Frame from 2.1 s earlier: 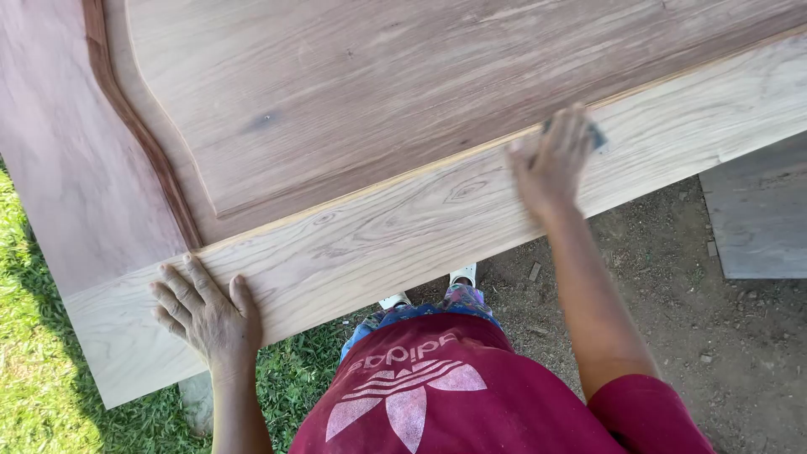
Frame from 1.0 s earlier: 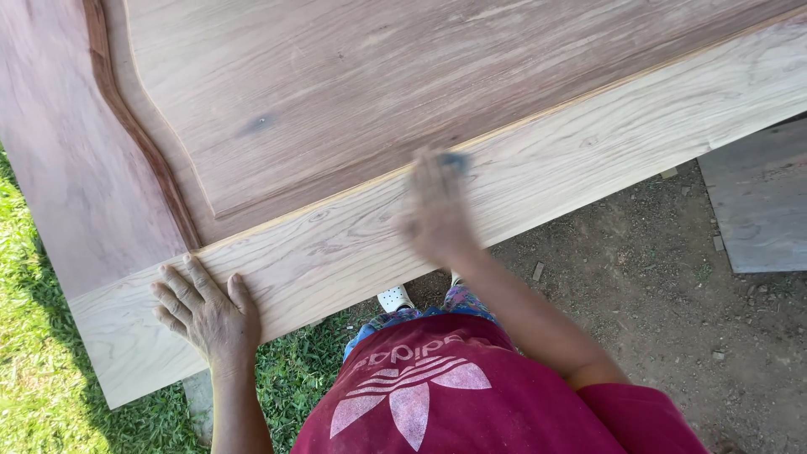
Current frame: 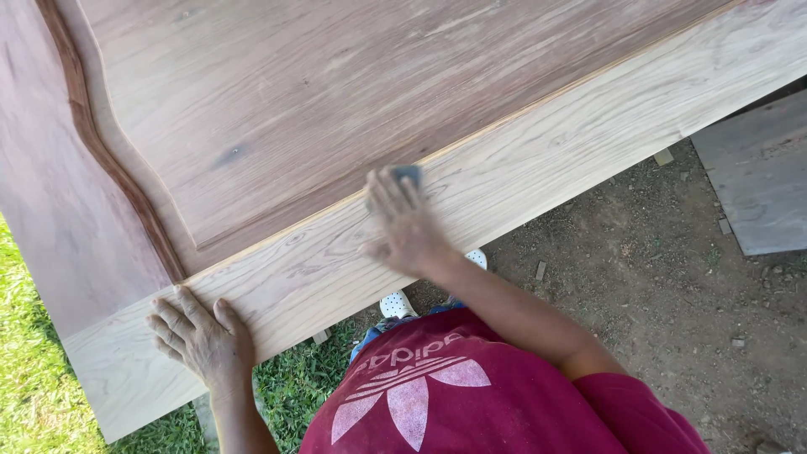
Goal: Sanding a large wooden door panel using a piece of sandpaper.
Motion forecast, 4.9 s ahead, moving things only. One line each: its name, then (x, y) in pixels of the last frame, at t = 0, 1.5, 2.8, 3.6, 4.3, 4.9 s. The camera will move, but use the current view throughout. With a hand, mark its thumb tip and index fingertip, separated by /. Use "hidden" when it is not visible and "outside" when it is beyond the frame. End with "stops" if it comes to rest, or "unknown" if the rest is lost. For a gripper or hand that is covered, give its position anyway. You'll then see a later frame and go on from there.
dark gray sandpaper piece: (397, 185) outside (801, 24) (497, 134) (712, 111) (623, 156)
left hand: (222, 300)/(175, 287) (327, 215)/(301, 215) (328, 217)/(305, 217) (336, 214)/(308, 209) (343, 246)/(300, 230) (343, 247)/(301, 229)
right hand: (357, 245)/(370, 179) (739, 18)/outside (731, 27)/(791, 3) (461, 179)/(467, 130) (648, 122)/(685, 84) (588, 200)/(601, 152)

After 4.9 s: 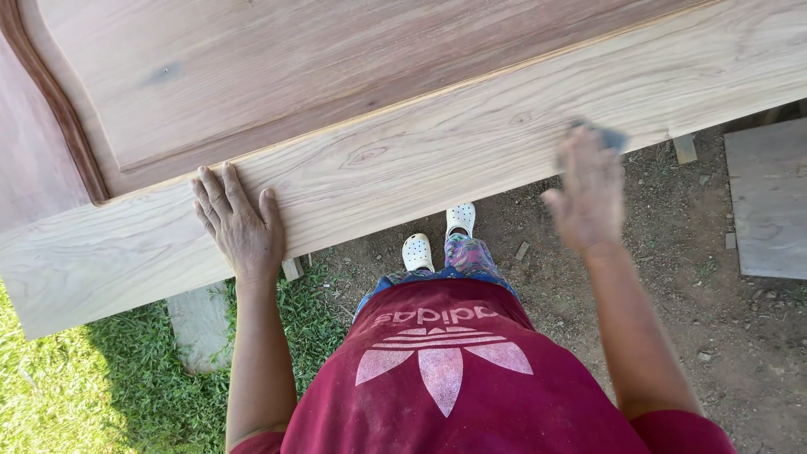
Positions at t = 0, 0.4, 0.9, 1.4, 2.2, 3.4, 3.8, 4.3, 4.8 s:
dark gray sandpaper piece: (593, 145) (517, 137) (358, 198) (575, 83) (605, 60) (644, 39) outside (742, 19) outside
left hand: (267, 192)/(223, 165) (268, 191)/(223, 166) (271, 190)/(225, 166) (268, 193)/(224, 170) (269, 192)/(226, 164) (436, 144)/(387, 122) (432, 133)/(380, 128) (421, 142)/(378, 131) (421, 139)/(375, 132)
right hand: (544, 188)/(571, 136) (459, 190)/(491, 132) (343, 245)/(354, 178) (509, 113)/(569, 60) (558, 76)/(607, 31) (616, 69)/(623, 13) outside (714, 65)/(709, 4) outside

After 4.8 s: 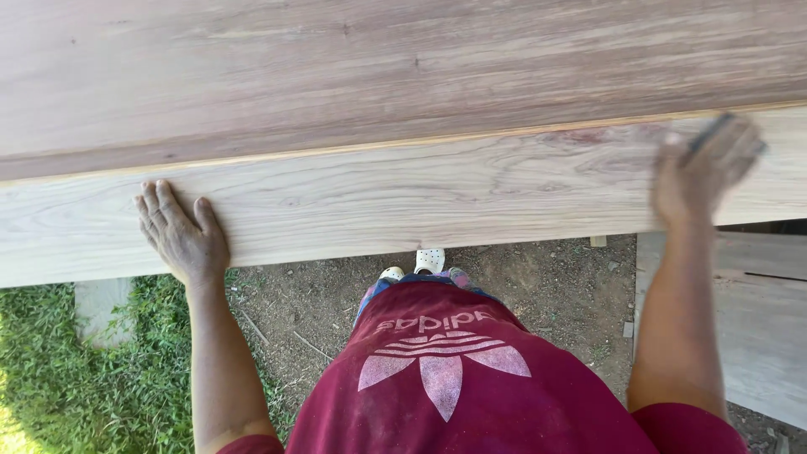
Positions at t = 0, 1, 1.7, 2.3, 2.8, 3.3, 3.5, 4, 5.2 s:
dark gray sandpaper piece: (726, 143) (608, 193) (563, 223) (440, 235) (485, 174) (359, 165) (523, 152) (361, 163) (311, 179)
left hand: (199, 198)/(155, 182) (201, 199)/(162, 179) (201, 202)/(165, 181) (204, 203)/(168, 181) (204, 204)/(170, 180) stops
right hand: (663, 128)/(740, 115) (558, 198)/(619, 171) (523, 233)/(567, 199) (412, 271)/(429, 219) (431, 189)/(479, 147) (337, 192)/(344, 144) (493, 169)/(513, 122) (334, 192)/(345, 142) (287, 219)/(305, 160)

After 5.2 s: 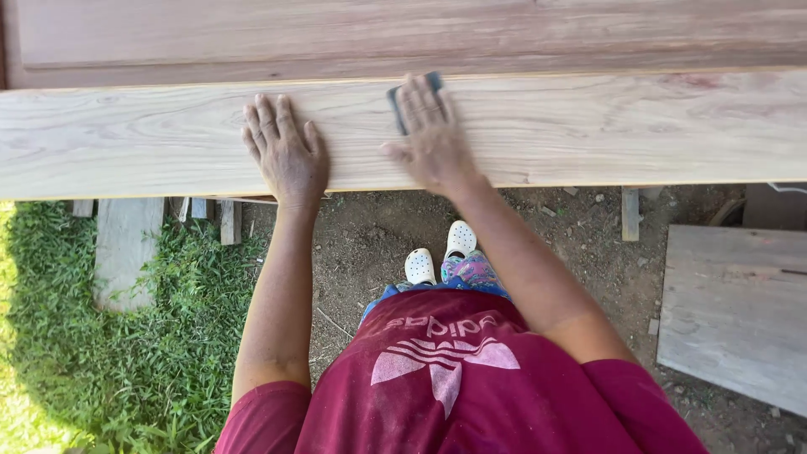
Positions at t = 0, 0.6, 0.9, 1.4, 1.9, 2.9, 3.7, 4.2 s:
dark gray sandpaper piece: (417, 102) (562, 136) (531, 165) (782, 163) outside (771, 80) (670, 73) outside
left hand: (306, 123)/(275, 94) (308, 120)/(280, 92) (308, 118)/(280, 92) (348, 109)/(310, 93) (492, 110)/(448, 84) (470, 119)/(430, 96) (474, 116)/(433, 91) (482, 126)/(447, 92)
right hand: (388, 141)/(412, 83) (507, 162)/(550, 113) (494, 208)/(519, 154) (722, 165)/(777, 137) outside (746, 123)/(730, 66) (608, 120)/(645, 60) (735, 99)/(790, 60)

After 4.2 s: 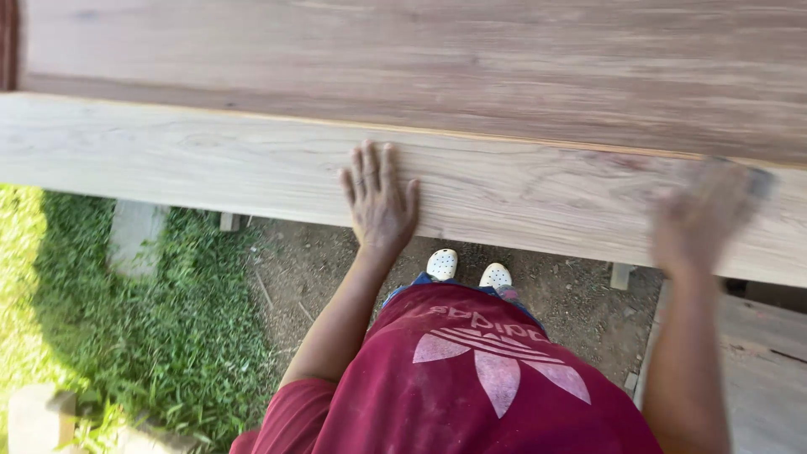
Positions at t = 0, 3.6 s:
dark gray sandpaper piece: (733, 185) (516, 144)
left hand: (412, 178)/(381, 142) (589, 134)/(534, 113)
right hand: (661, 189)/(723, 158) outside

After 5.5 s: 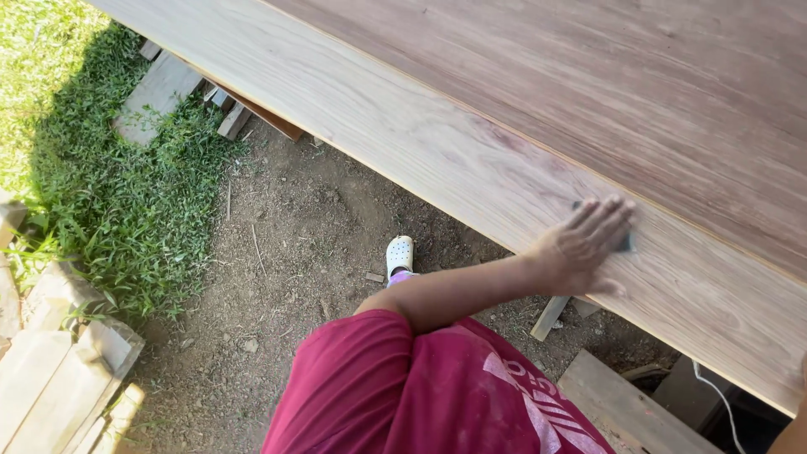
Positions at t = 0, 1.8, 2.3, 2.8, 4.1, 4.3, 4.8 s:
dark gray sandpaper piece: (604, 226) (346, 141) (471, 174) (458, 124) (607, 209) (534, 170) (506, 159)
left hand: (618, 282)/(622, 217) (381, 161)/(345, 119) (498, 223)/(495, 173) (507, 169)/(480, 107) (573, 275)/(627, 218) (515, 233)/(556, 177) (461, 136)/(472, 88)

